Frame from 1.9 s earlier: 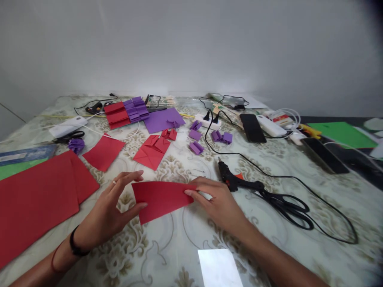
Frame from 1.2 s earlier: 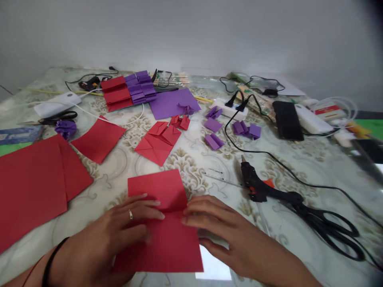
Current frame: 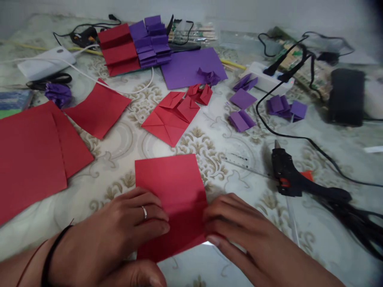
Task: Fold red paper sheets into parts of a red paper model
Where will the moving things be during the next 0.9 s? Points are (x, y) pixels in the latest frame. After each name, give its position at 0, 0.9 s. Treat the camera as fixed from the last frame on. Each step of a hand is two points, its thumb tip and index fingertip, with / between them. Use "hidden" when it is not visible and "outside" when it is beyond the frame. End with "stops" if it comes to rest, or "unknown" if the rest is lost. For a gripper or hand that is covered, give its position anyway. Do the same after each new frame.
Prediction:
red paper sheet: (171, 207) (171, 195)
left hand: (177, 282)/(180, 234) (172, 244)/(186, 241)
right hand: (206, 232)/(204, 239) (201, 207)/(196, 200)

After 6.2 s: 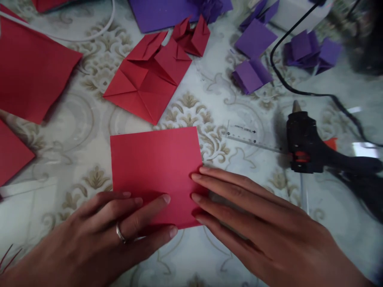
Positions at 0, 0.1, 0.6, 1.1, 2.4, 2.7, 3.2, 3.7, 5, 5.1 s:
red paper sheet: (158, 181) (156, 180) (156, 181) (156, 177) (152, 188) (151, 189) (152, 191) (140, 203) (141, 212) (141, 213)
left hand: (115, 243)/(170, 231) (109, 246)/(171, 232) (106, 248)/(175, 235) (111, 241)/(174, 230) (154, 259)/(192, 235) (154, 257)/(186, 230) (153, 258)/(181, 226) (165, 258)/(183, 214) (170, 247)/(190, 192) (170, 247)/(195, 201)
right hand: (209, 214)/(185, 198) (206, 214)/(190, 194) (183, 229)/(187, 191) (186, 258)/(174, 216) (208, 259)/(192, 230) (199, 285)/(183, 250) (209, 263)/(190, 237) (257, 233)/(231, 201) (198, 234)/(189, 210) (206, 248)/(190, 219)

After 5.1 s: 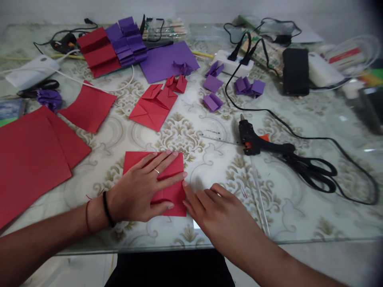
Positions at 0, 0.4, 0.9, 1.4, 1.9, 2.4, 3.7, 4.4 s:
red paper sheet: (153, 183) (153, 182) (153, 183) (153, 182) (153, 182) (153, 182) (175, 203) (183, 182)
left hand: (172, 205)/(185, 173) (171, 205)/(186, 174) (172, 205)/(185, 165) (173, 204)/(183, 164) (173, 206)/(180, 164) (172, 204)/(181, 164) (157, 199)/(175, 190) (165, 201)/(172, 178)
right hand: (193, 201)/(184, 186) (198, 234)/(185, 220) (193, 217)/(184, 209) (191, 199)/(183, 181) (193, 178)/(183, 155) (202, 205)/(183, 177) (212, 202)/(194, 199) (213, 188)/(200, 173)

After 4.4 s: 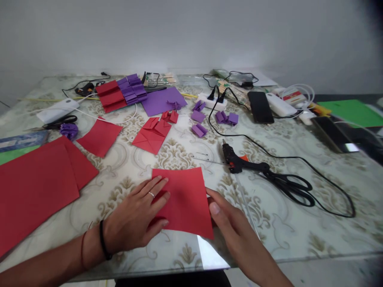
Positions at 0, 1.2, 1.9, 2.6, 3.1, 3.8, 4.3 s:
red paper sheet: (180, 199) (167, 192) (167, 189) (170, 191) stops
left hand: (164, 220)/(170, 196) (157, 204)/(169, 183) (157, 193)/(171, 179) (168, 207)/(169, 186) (175, 214)/(170, 183) (181, 215)/(172, 180) (177, 217)/(171, 186)
right hand: (203, 202)/(193, 191) (180, 202)/(167, 189) (180, 203)/(168, 191) (179, 205)/(169, 190) (179, 206)/(169, 190) (179, 206)/(169, 190) (178, 198)/(171, 189)

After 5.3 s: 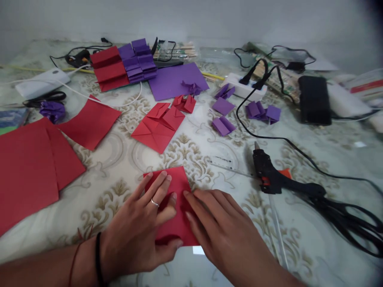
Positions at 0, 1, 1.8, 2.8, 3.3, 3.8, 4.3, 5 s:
left hand: (180, 240)/(176, 203) (180, 240)/(176, 202) (179, 239)/(185, 198) (179, 241)/(180, 201) (181, 239)/(177, 198) (177, 232)/(176, 198) (178, 234)/(191, 202) (179, 235)/(175, 193)
right hand: (191, 209)/(183, 193) (195, 213)/(188, 193) (228, 280)/(199, 245) (204, 209)/(188, 184) (207, 218)/(189, 196) (228, 283)/(204, 262) (225, 266)/(198, 238) (200, 197)/(184, 179)

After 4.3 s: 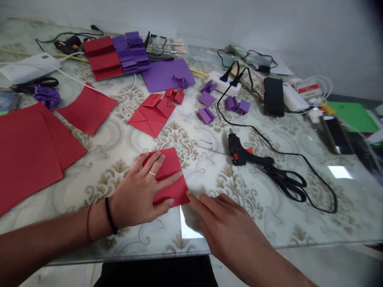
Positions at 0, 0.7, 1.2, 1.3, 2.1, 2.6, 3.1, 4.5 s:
red paper sheet: (164, 177) (166, 177) (165, 178) (163, 182) (171, 190) (168, 197) (162, 192) (181, 205)
left hand: (171, 199)/(182, 174) (173, 199)/(169, 169) (168, 191)/(167, 168) (168, 190)/(168, 166) (160, 186)/(173, 156) (157, 175)/(162, 182) (156, 169)/(151, 180) (150, 186)/(158, 191)
right hand: (206, 214)/(187, 200) (189, 169)/(176, 158) (186, 192)/(173, 180) (186, 190)/(179, 175) (186, 195)/(178, 172) (168, 176)/(165, 182) (218, 168)/(219, 172) (190, 188)/(189, 194)

